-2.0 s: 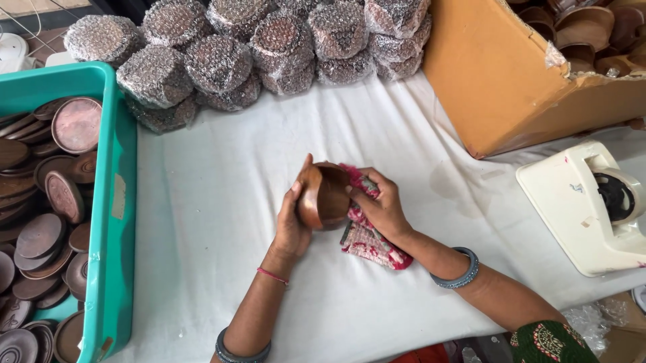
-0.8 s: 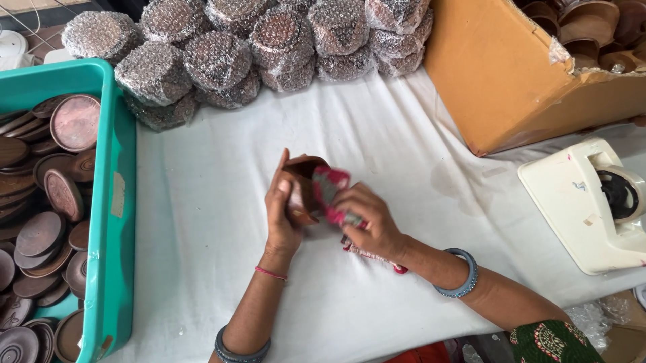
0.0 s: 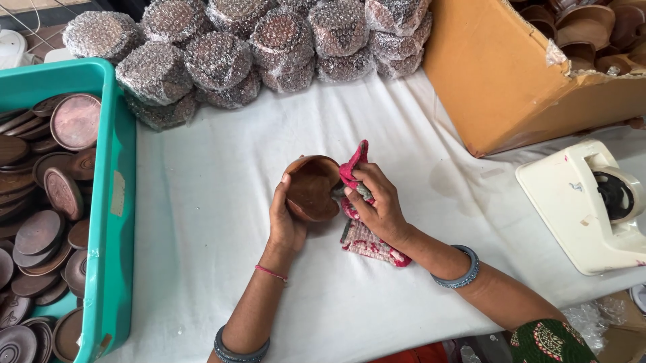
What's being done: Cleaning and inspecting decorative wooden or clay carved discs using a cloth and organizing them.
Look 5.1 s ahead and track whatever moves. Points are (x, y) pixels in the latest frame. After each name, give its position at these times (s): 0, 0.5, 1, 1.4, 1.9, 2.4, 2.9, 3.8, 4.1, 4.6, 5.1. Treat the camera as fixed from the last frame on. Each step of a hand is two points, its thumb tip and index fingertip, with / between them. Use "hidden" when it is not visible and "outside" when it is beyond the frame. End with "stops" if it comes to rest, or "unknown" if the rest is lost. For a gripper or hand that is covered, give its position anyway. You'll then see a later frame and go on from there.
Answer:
wooden coaster holder with notched rim: (313, 189) (315, 189) (316, 189) (309, 188) (323, 187) (330, 190) (333, 195) (319, 189) (323, 194) stops
pink patterned cloth: (363, 214) (364, 214) (359, 223) (355, 214) (368, 249) (347, 236) (360, 250) (352, 244) (360, 254) (359, 254) (365, 255)
left hand: (285, 176)/(303, 161) (288, 177)/(303, 161) (295, 179)/(302, 157) (290, 179)/(293, 155) (321, 193)/(312, 158) (332, 197)/(320, 158) (331, 203)/(323, 158) (308, 187)/(309, 158) (308, 185)/(320, 163) (313, 187)/(319, 162) (307, 182)/(319, 160)
right hand: (347, 188)/(349, 173) (346, 187)/(347, 178) (344, 208)/(334, 188) (342, 207)/(338, 190) (338, 225)/(328, 210) (337, 240)/(326, 231) (321, 234)/(319, 216) (324, 224)/(318, 209) (329, 218)/(324, 194) (336, 220)/(321, 195) (332, 233)/(324, 219)

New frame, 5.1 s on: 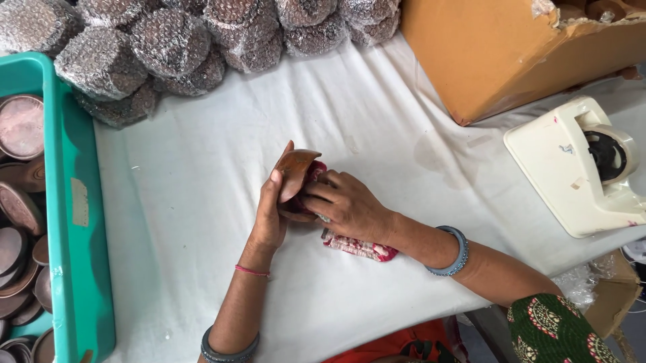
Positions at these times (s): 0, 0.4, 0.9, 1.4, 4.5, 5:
wooden coaster holder with notched rim: (297, 183) (306, 182) (293, 179) (300, 183) (270, 152) (270, 152)
pink patterned cloth: (348, 238) (347, 245) (349, 226) (341, 224) (335, 200) (332, 199)
left hand: (278, 171)/(292, 144) (293, 175)/(293, 145) (268, 165)/(278, 146) (291, 171)/(289, 143) unknown
right hand: (313, 219)/(303, 206) (303, 230)/(300, 209) (312, 214)/(313, 197) (319, 193)/(310, 181) (314, 197)/(315, 179) (311, 197)/(312, 178)

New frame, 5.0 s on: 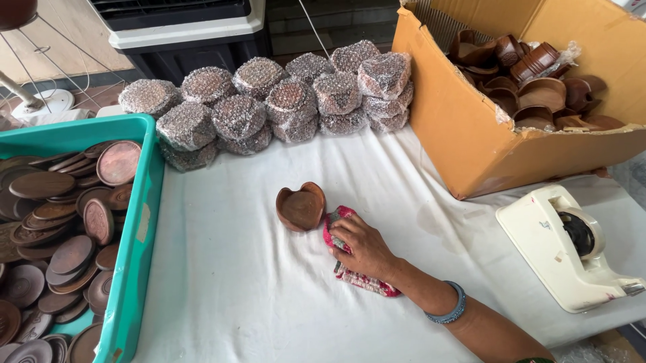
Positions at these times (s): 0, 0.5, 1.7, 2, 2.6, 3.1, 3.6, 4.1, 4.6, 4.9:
pink patterned cloth: (348, 255) (370, 246) (405, 197) (404, 196) (406, 199) (405, 204) (402, 202) (403, 204) (407, 204) (420, 218)
carved brown wooden disc: hidden hidden hidden hidden hidden (39, 233) (158, 226) (219, 254) (221, 253) (227, 251)
carved dark brown wooden disc: hidden hidden hidden hidden hidden (34, 240) (154, 237) (188, 275) (201, 261) (212, 267)
right hand: (331, 250)/(334, 234) (356, 227)/(352, 210) (391, 198)/(403, 183) (392, 197)/(403, 183) (393, 201)/(405, 186) (390, 198)/(402, 187) (386, 195)/(396, 182) (384, 199)/(393, 183) (401, 232)/(399, 204) (411, 228)/(412, 208)

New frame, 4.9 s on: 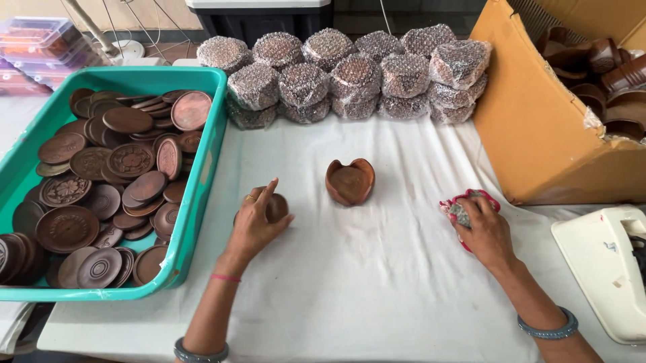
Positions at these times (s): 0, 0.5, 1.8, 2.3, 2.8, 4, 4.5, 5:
pink patterned cloth: (465, 213) (397, 195) (404, 193) (405, 217) (399, 220) (394, 227) (395, 223) (396, 243)
carved brown wooden disc: (271, 209) (379, 213) (382, 213) (380, 203) stops
left hand: (291, 218)/(276, 179) (364, 185)/(392, 189) (365, 190)/(397, 193) (373, 191)/(387, 190) (372, 187)/(396, 179) (368, 184)/(400, 179) (373, 188)/(405, 190) (368, 188)/(380, 203)
right hand: (453, 221)/(459, 201) (385, 215)/(392, 194) (389, 218)/(393, 196) (396, 217)/(405, 200) (395, 221)/(399, 201) (388, 245)/(385, 223) (393, 234)/(389, 212) (394, 215)/(395, 220)

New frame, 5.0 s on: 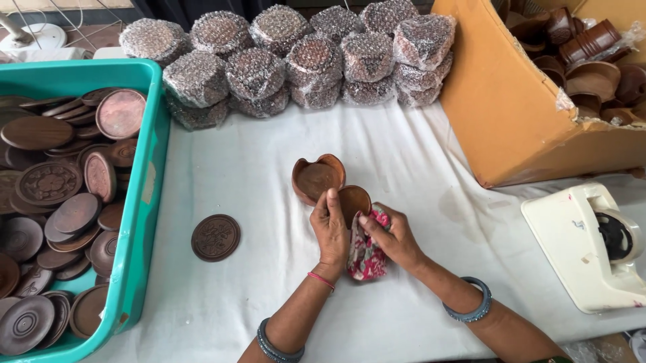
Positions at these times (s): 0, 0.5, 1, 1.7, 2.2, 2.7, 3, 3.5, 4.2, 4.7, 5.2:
pink patterned cloth: (368, 246) (384, 225) (381, 220) (371, 207) (368, 206) (363, 232) (376, 228) (378, 231) (374, 232) (376, 233) (295, 240)
carved brown wooden disc: (352, 205) (373, 188) (355, 204) (349, 210) (350, 211) (351, 212) (367, 223) (314, 175) (316, 182) stops
carved dark brown wooden disc: (216, 237) (216, 237) (216, 237) (216, 237) (216, 237) (216, 237) (216, 237) (216, 237) (206, 240) (233, 244) (267, 236)
left hand: (335, 191)/(349, 205) (360, 200)/(363, 201) (331, 191)/(351, 177) (317, 190)/(354, 177) (335, 192)/(365, 200) (339, 197)/(368, 196) (365, 202)/(371, 196) (307, 177)/(293, 160) (226, 262)/(194, 211) (241, 236)/(224, 231) (247, 221)/(261, 202)
right hand: (365, 217)/(366, 221) (389, 197)/(386, 199) (377, 221)/(376, 203) (354, 229)/(361, 196) (355, 225)/(357, 200) (356, 231)/(361, 218) (372, 206)/(375, 195) (367, 201)/(373, 198) (383, 275)/(360, 216) (371, 249)/(363, 221) (288, 254)/(285, 218)

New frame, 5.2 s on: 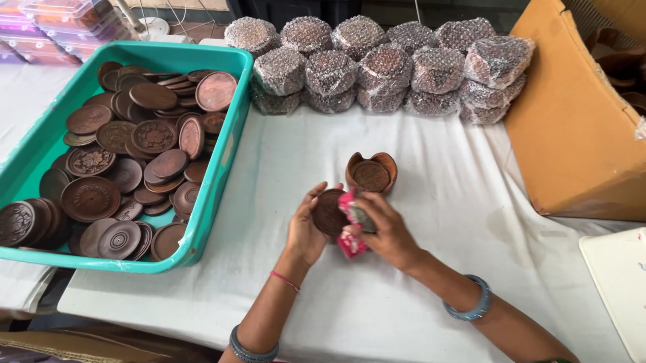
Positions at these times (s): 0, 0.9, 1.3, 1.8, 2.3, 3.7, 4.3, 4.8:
pink patterned cloth: (353, 222) (436, 220) (429, 233) (430, 234) (432, 231) (446, 214) (437, 227) (428, 234)
carved dark brown wooden disc: (330, 213) (437, 201) (440, 200) (433, 196) (428, 196) (433, 202) (435, 202) (430, 197)
left hand: (313, 198)/(328, 184) (422, 183)/(452, 184) (416, 181)/(446, 176) (409, 178)/(438, 174) (407, 178)/(434, 174) (421, 182)/(440, 182) (424, 185)/(443, 183) (411, 180)/(442, 181)
right hand: (345, 234)/(348, 201) (429, 210)/(445, 194) (421, 221)/(431, 203) (421, 224)/(430, 202) (425, 221)/(430, 199) (437, 206)/(444, 184) (434, 219)/(441, 199) (421, 225)/(426, 205)

